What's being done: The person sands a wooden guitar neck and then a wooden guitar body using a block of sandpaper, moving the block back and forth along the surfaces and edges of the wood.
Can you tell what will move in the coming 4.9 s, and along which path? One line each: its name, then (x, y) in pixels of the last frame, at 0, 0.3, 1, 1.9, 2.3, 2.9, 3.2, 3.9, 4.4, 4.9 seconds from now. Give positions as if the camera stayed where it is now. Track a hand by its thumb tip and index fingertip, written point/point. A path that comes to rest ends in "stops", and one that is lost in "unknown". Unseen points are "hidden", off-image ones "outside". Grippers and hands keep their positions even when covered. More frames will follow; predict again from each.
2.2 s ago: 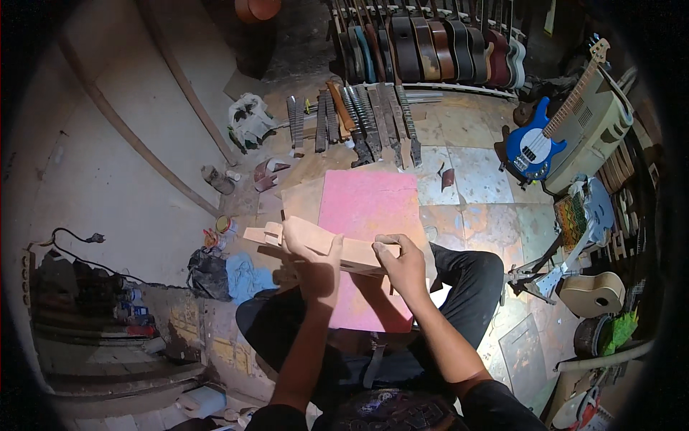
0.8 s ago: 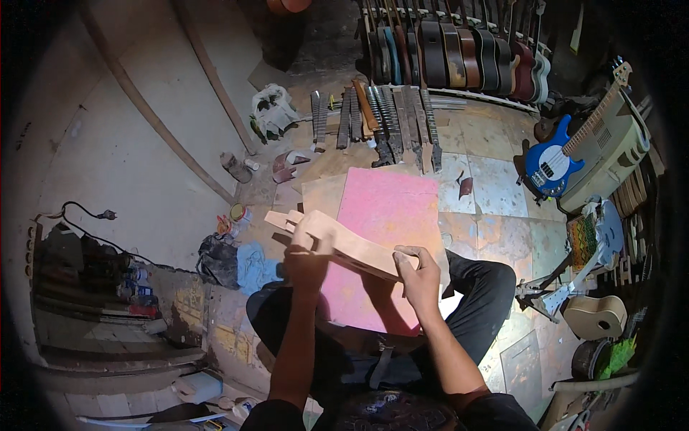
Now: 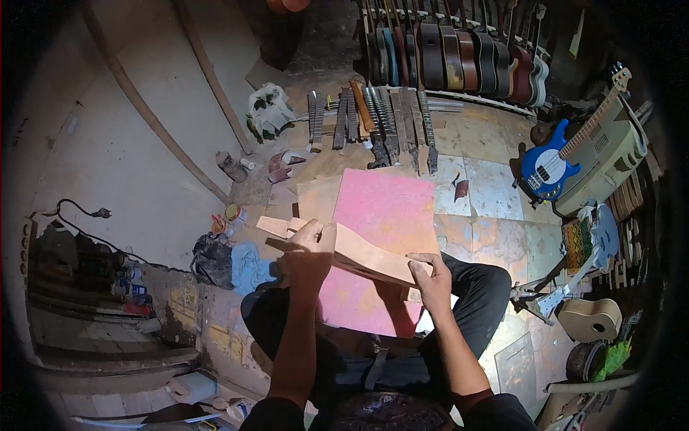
unfinished wooden guitar body: (353, 252) (359, 255) (357, 256) (356, 252) (360, 257) (364, 261) (361, 262) (371, 262) (375, 260) (377, 252)
piece of sandpaper: (424, 267) (431, 270) (433, 268) (444, 263) (450, 264) (447, 258) (445, 255) (450, 250) (448, 243) (453, 238)
left hand: (326, 230)/(325, 232) (341, 235)/(341, 231) (348, 237)/(345, 235) (326, 240)/(305, 220) (329, 240)/(309, 230) (340, 251)/(311, 239) (331, 249)/(309, 238) (350, 259)/(321, 241) (362, 263)/(328, 242) (357, 258)/(327, 226)
right hand: (411, 264)/(413, 257) (419, 266)/(419, 260) (423, 265)/(422, 259) (433, 262)/(432, 256) (440, 266)/(438, 260) (441, 260)/(439, 255) (438, 259)/(436, 253) (449, 251)/(444, 247) (454, 242)/(446, 242) (456, 237)/(450, 239)

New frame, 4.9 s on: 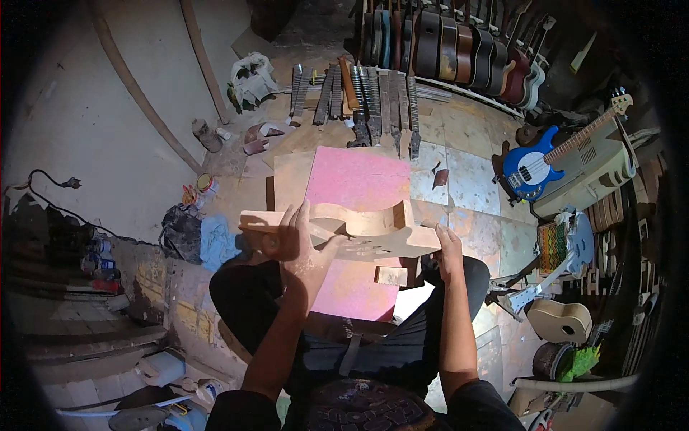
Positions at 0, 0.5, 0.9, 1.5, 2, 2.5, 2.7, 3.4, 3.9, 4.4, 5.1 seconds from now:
unfinished wooden guitar body: (355, 234) (348, 229) (347, 228) (351, 227) (376, 237) (380, 247) (379, 248) (382, 241) (376, 237) (361, 219) (346, 216)
piece of sandpaper: (433, 225) (440, 222) (437, 221) (420, 219) (431, 219) (426, 231) (416, 236) (409, 233) (430, 216) (410, 225) (405, 228)
left hand: (335, 239)/(305, 203) (307, 222)/(293, 198) (320, 232)/(295, 198) (309, 233)/(282, 204) (373, 255)/(358, 227) (380, 266)/(359, 240) (382, 267)/(358, 242) (385, 256)/(361, 235) (380, 253)/(357, 228) (337, 216)/(319, 194) (319, 274)/(330, 263)
right hand: (437, 225)/(429, 226) (435, 220)/(426, 223) (434, 221)/(426, 225) (426, 221)/(417, 223) (429, 232)/(429, 219) (420, 259)/(415, 232) (421, 257)/(414, 232) (409, 256)/(402, 230) (428, 234)/(424, 213) (411, 227)/(403, 225) (407, 234)/(405, 234)

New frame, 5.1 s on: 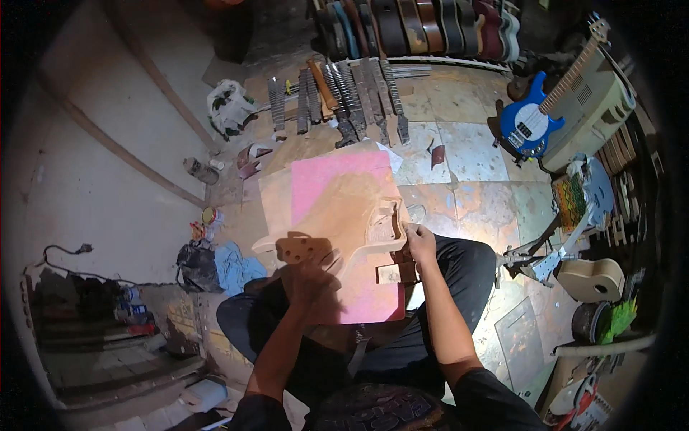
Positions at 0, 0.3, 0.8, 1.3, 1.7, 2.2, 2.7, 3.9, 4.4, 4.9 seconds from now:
piece of sandpaper: (406, 221) (422, 218) (389, 239) (370, 265) (357, 254) (367, 260) (369, 254) (374, 262) (375, 282) (423, 213)
small wooden sanding block: (389, 274) (389, 274) (389, 274) (392, 273) (394, 273) (386, 277) (383, 272) (376, 277) (370, 291) (422, 221)
left hand: (328, 283)/(337, 271) (341, 274)/(355, 261) (342, 275)/(355, 259) (368, 272)/(367, 265) (353, 257)/(348, 253) (356, 261)/(353, 256) (358, 258)/(355, 249) (363, 261)/(355, 254) (365, 281)/(365, 264) (363, 275)/(357, 244)
right hand: (408, 227)/(407, 228) (421, 229)/(420, 222) (395, 244)/(392, 240) (373, 270)/(372, 260) (402, 281)/(406, 267) (392, 261)/(379, 256) (395, 241)/(381, 248) (382, 251)/(370, 254) (380, 279)/(364, 264) (418, 221)/(424, 210)

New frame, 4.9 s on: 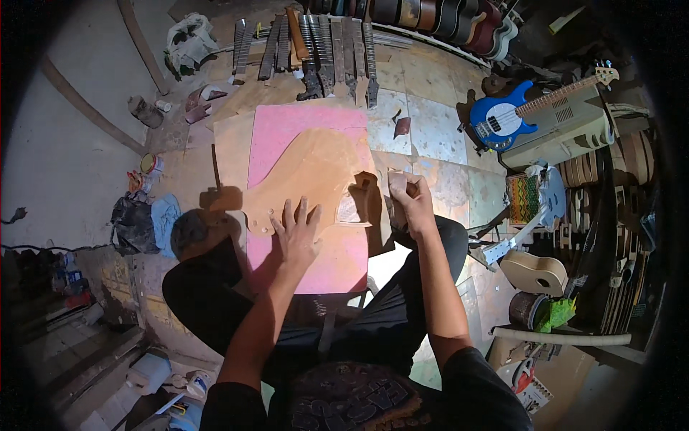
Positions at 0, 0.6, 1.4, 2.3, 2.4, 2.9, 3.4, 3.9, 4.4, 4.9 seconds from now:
unfinished wooden guitar body: (307, 183) (303, 172) (303, 171) (300, 171) (305, 168) (301, 170) (303, 169) (304, 170) (298, 176) (304, 185)
piece of sandpaper: (398, 183) (357, 210) (357, 219) (343, 240) (365, 203) (345, 230) (367, 190) (355, 216) (368, 181) (330, 242)
small wooden sanding block: (399, 192) (360, 215) (359, 223) (345, 243) (366, 206) (346, 233) (368, 193) (356, 219) (369, 186) (331, 244)
left hand: (320, 241)/(317, 206) (305, 232)/(301, 175) (304, 231)/(301, 175) (303, 230)/(300, 175) (305, 229)/(303, 174) (303, 231)/(301, 175) (304, 231)/(301, 176) (303, 229)/(301, 176) (289, 198)/(248, 183) (297, 184)/(277, 159)
right hand: (392, 190)/(399, 180) (350, 222)/(358, 213) (355, 228)/(355, 217) (353, 228)/(354, 222) (358, 219)/(360, 212) (351, 235)/(348, 222) (365, 207)/(368, 195) (352, 228)/(351, 213) (365, 187)/(370, 176) (332, 251)/(335, 233)

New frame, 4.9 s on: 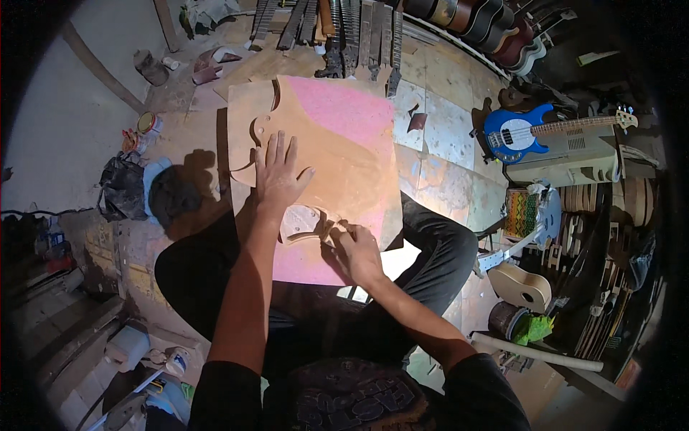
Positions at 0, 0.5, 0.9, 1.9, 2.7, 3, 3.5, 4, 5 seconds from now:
piece of sandpaper: (339, 232) (360, 201) (379, 185) (366, 203) (386, 181) (378, 181) (363, 194) (354, 200) (342, 207)
small wooden sanding block: (340, 235) (361, 204) (380, 188) (367, 206) (387, 184) (379, 185) (364, 197) (355, 203) (344, 210)
left hand: (311, 166)/(292, 135) (318, 199)/(296, 135) (317, 203)/(297, 137) (316, 205)/(291, 142) (318, 206)/(293, 142) (319, 207)/(296, 143) (318, 206)/(294, 142) (319, 206)/(294, 141) (315, 212)/(294, 141)
right hand: (341, 243)/(346, 223) (354, 215)/(359, 201) (371, 201)/(374, 191) (364, 213)/(368, 201) (378, 198)/(382, 188) (374, 199)/(378, 187) (365, 210)/(368, 195) (361, 212)/(363, 195) (352, 213)/(352, 199)

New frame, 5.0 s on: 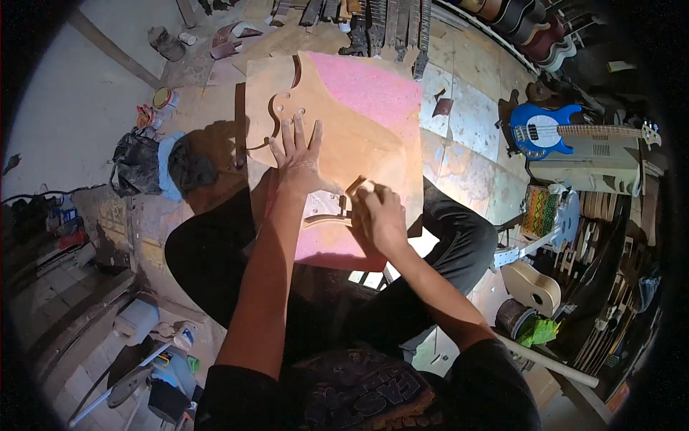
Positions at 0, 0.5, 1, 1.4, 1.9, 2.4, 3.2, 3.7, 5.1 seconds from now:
piece of sandpaper: (363, 191) (394, 151) (386, 157) (364, 174) (385, 156) (396, 159) (358, 181) (360, 181) (372, 154)
small wooden sanding block: (364, 194) (394, 154) (387, 160) (365, 177) (386, 160) (397, 162) (360, 185) (361, 184) (373, 158)
right hand: (373, 197)/(374, 183) (389, 173)/(388, 159) (381, 176)/(383, 160) (368, 190)/(368, 173) (383, 173)/(387, 157) (389, 183)/(391, 167) (359, 197)/(355, 179) (356, 197)/(353, 179) (373, 174)/(377, 157)

